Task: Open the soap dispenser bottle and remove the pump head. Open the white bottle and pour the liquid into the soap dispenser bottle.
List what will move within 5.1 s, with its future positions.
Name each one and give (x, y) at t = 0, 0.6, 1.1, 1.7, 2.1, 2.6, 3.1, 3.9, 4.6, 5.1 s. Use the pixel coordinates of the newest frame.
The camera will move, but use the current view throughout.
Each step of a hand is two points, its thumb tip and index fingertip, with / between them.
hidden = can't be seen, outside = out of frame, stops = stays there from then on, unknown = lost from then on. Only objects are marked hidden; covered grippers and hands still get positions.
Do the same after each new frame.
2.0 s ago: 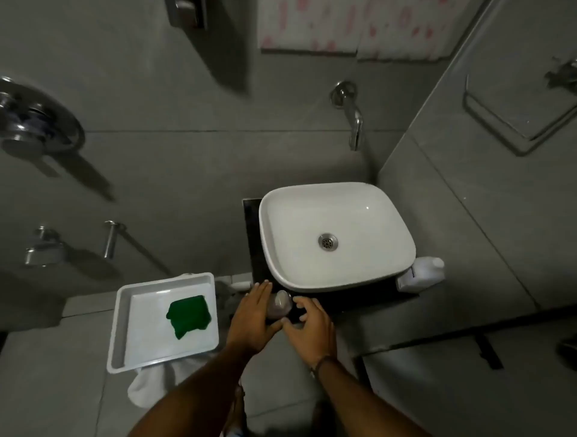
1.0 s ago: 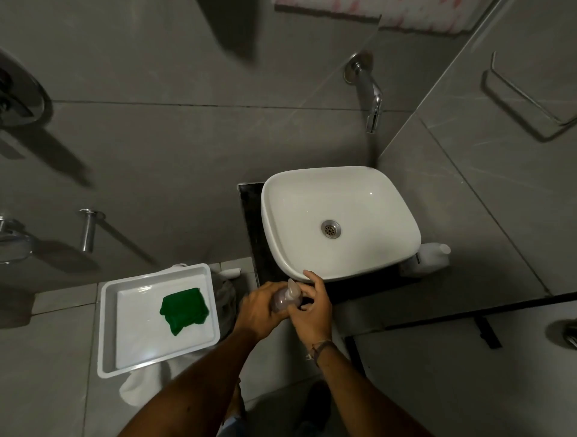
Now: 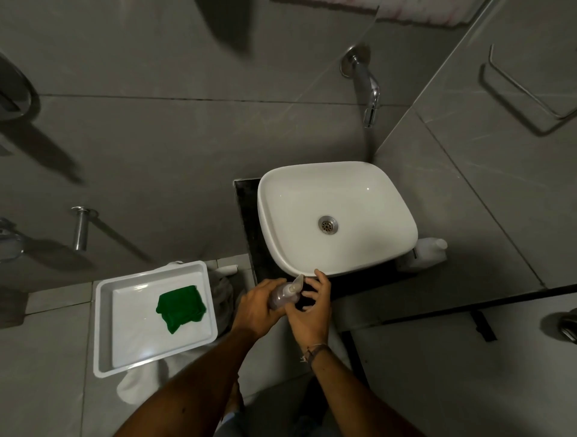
pump head with tube: (296, 286) (309, 283) (343, 291) (331, 288) (332, 286) hidden hidden (337, 288) stops
white plastic bottle: (423, 254) (423, 254) (423, 254) (423, 254) (423, 254) (423, 254) (433, 254) (454, 252) (460, 250) (455, 252)
white bottle cap: (441, 244) (441, 244) (441, 244) (441, 244) (441, 244) (441, 244) (447, 244) (499, 237) (511, 237) (514, 242)
left hand: (295, 303)/(285, 279) (296, 307)/(285, 280) (294, 307)/(284, 280) (291, 311)/(284, 282) (304, 315)/(282, 269) (404, 282)/(398, 247) (440, 263)/(426, 231) (491, 267)/(467, 233) (498, 273)/(484, 235) (494, 274)/(470, 237)
right hand: (284, 302)/(312, 271) (303, 288)/(324, 273) (349, 286)/(348, 287) (333, 284)/(333, 286) (338, 279)/(340, 287) (411, 286)/(412, 293) (449, 250)/(456, 240) (491, 240)/(489, 230) (499, 252)/(499, 227) (502, 250)/(501, 216)

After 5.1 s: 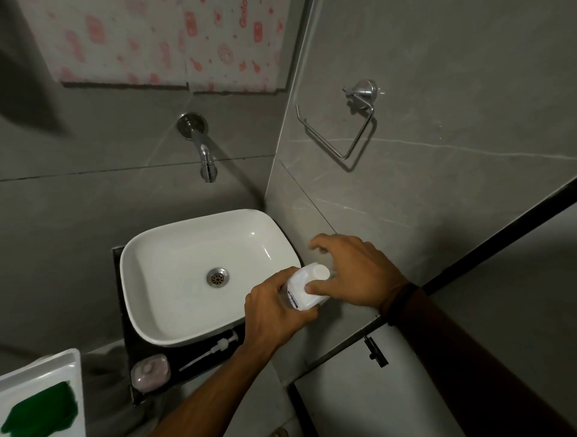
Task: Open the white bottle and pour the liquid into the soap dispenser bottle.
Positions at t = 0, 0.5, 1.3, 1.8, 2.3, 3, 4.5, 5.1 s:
clear soap dispenser bottle: (151, 373) (151, 373) (151, 373) (151, 373) (151, 373) (129, 373) outside outside
white plastic bottle: (305, 287) (290, 311) (267, 336) (261, 310) (244, 335) (204, 320) (9, 138) (12, 132)
white bottle cap: (320, 273) (332, 290) (301, 301) (299, 303) (299, 303) hidden hidden hidden
left hand: (321, 306)/(301, 272) (303, 327)/(293, 297) (285, 345)/(265, 311) (284, 323)/(259, 297) (170, 365)/(134, 335) (139, 389)/(126, 353) outside outside
right hand: (307, 284)/(309, 250) (323, 299)/(329, 285) (296, 304)/(302, 292) (256, 369)/(276, 315) (199, 353)/(224, 310) (165, 344)/(185, 300) outside outside

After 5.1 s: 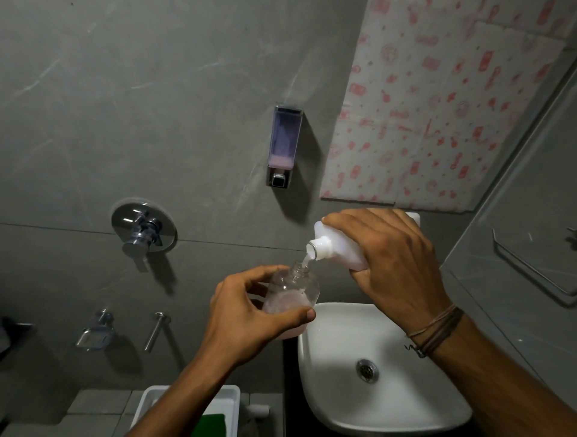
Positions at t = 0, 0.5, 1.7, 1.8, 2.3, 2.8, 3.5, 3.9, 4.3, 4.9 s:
white plastic bottle: (359, 243) (361, 238) (372, 236) (373, 236) (374, 235) (375, 234) (371, 231) stops
right hand: (346, 255)/(334, 222) (348, 251)/(336, 217) (358, 249)/(341, 217) (358, 250)/(344, 217) (358, 249)/(342, 217) (361, 250)/(343, 216) (356, 246)/(339, 214) stops

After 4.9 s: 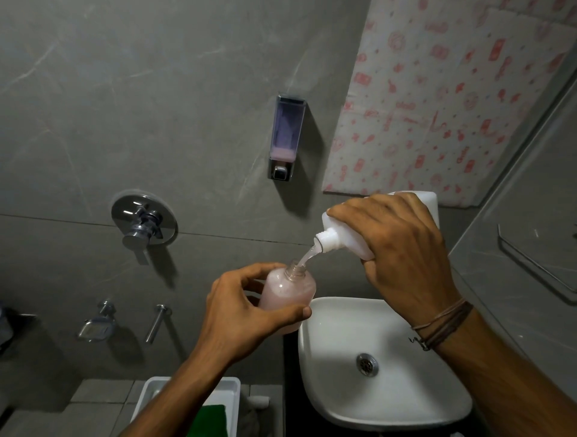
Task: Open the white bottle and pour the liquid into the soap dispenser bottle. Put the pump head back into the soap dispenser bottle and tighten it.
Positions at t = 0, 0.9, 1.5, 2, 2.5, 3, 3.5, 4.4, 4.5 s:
clear soap dispenser bottle: (288, 295) (304, 344) (347, 384) (355, 398) (354, 400) (335, 411) (323, 384) (314, 370) (311, 367)
pump head with tube: hidden outside outside outside outside outside (408, 404) (333, 325) (328, 328)
white plastic bottle: (373, 226) (391, 385) outside outside outside stops
left hand: (308, 314)/(289, 270) (323, 373)/(309, 321) (366, 418)/(343, 356) (376, 432)/(348, 370) (374, 432)/(347, 372) outside/(331, 384) (343, 411)/(323, 359) (334, 388)/(315, 339) (332, 384)/(313, 337)
right hand: (359, 243)/(339, 211) (363, 394)/(391, 354) outside outside outside (377, 436)/outside (403, 400)/(402, 394) (324, 349)/(324, 323) (317, 353)/(318, 328)

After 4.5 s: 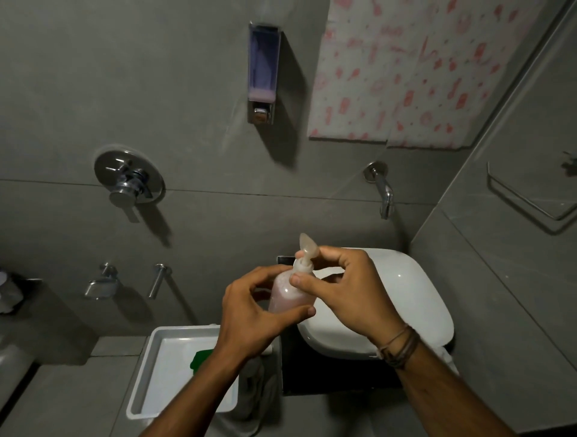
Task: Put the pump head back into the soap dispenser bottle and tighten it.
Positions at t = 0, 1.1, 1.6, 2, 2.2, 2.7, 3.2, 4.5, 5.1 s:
clear soap dispenser bottle: (292, 294) (287, 290) (287, 290) (289, 292) (289, 294) (290, 299) (299, 306) (301, 370) (298, 365)
pump head with tube: (306, 256) (302, 257) (300, 255) (298, 256) (300, 259) (301, 264) (310, 279) (305, 362) (302, 357)
left hand: (312, 307)/(294, 267) (307, 302)/(289, 264) (307, 304)/(288, 264) (309, 305)/(289, 264) (309, 307)/(290, 266) (310, 313)/(292, 272) (313, 323)/(301, 277) (311, 389)/(302, 356) (306, 388)/(301, 349)
right hand: (294, 277)/(296, 256) (290, 277)/(314, 230) (289, 276)/(309, 231) (296, 281)/(322, 231) (297, 282)/(308, 230) (283, 285)/(308, 250) (319, 286)/(299, 254) (311, 389)/(312, 365) (307, 383)/(309, 361)

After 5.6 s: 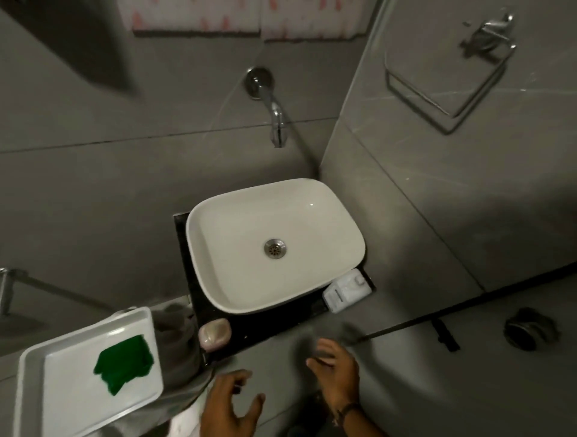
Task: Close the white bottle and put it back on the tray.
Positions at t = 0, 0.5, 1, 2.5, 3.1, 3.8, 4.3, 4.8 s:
white plastic bottle: (347, 291) (347, 291) (352, 289) (346, 287) (309, 284) (280, 273) (132, 351) outside
white bottle cap: hidden (364, 278) (364, 278) (370, 269) (326, 276) (285, 255) (103, 324) outside
left hand: (267, 406)/(260, 382) (359, 322)/(340, 283) (367, 325)/(343, 287) (368, 306)/(341, 264) (338, 299)/(306, 251) (307, 291)/(269, 244) (173, 358)/(95, 320) outside
right hand: (307, 370)/(315, 347) (352, 307)/(380, 273) (378, 290)/(373, 272) (371, 273)/(348, 259) (316, 291)/(279, 242) (277, 265)/(275, 231) (159, 411)/(117, 304) outside/(4, 404)

